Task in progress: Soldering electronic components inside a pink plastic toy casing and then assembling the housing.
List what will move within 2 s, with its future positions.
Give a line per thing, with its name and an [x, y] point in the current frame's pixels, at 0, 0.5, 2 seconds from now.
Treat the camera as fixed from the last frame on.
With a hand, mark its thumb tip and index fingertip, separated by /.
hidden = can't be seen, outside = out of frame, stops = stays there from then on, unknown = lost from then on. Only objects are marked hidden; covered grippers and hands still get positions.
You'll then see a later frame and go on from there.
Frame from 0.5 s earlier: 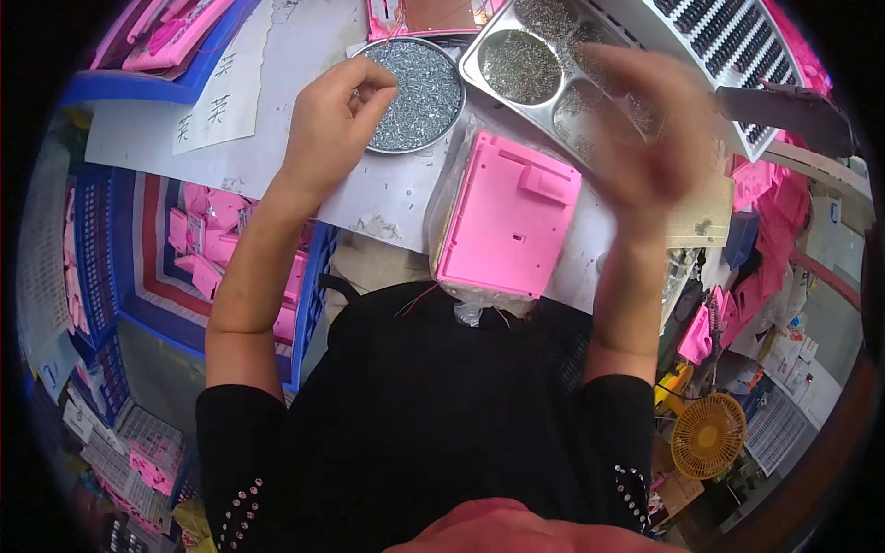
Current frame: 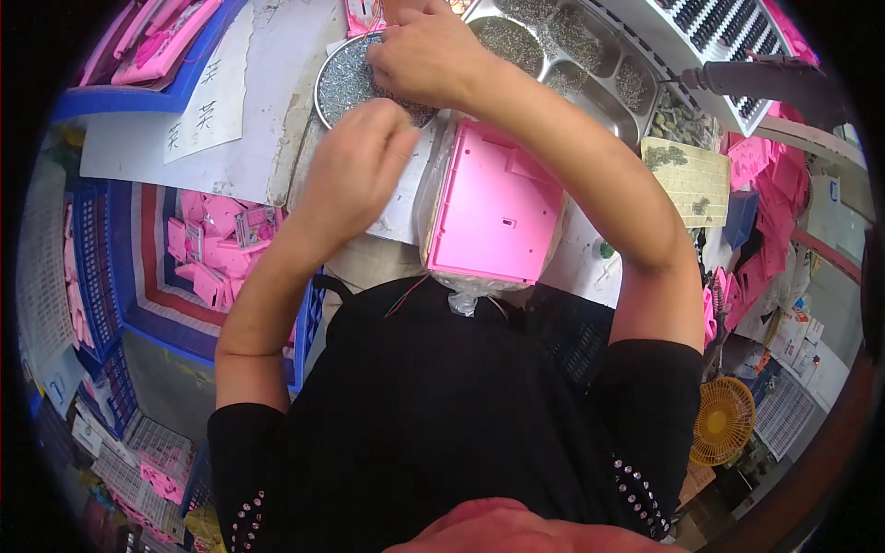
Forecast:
left hand: [416, 129]/[402, 133] [473, 147]/[448, 143] [465, 179]/[458, 170]
right hand: [392, 66]/[400, 61] [560, 109]/[576, 126] [459, 56]/[456, 52]

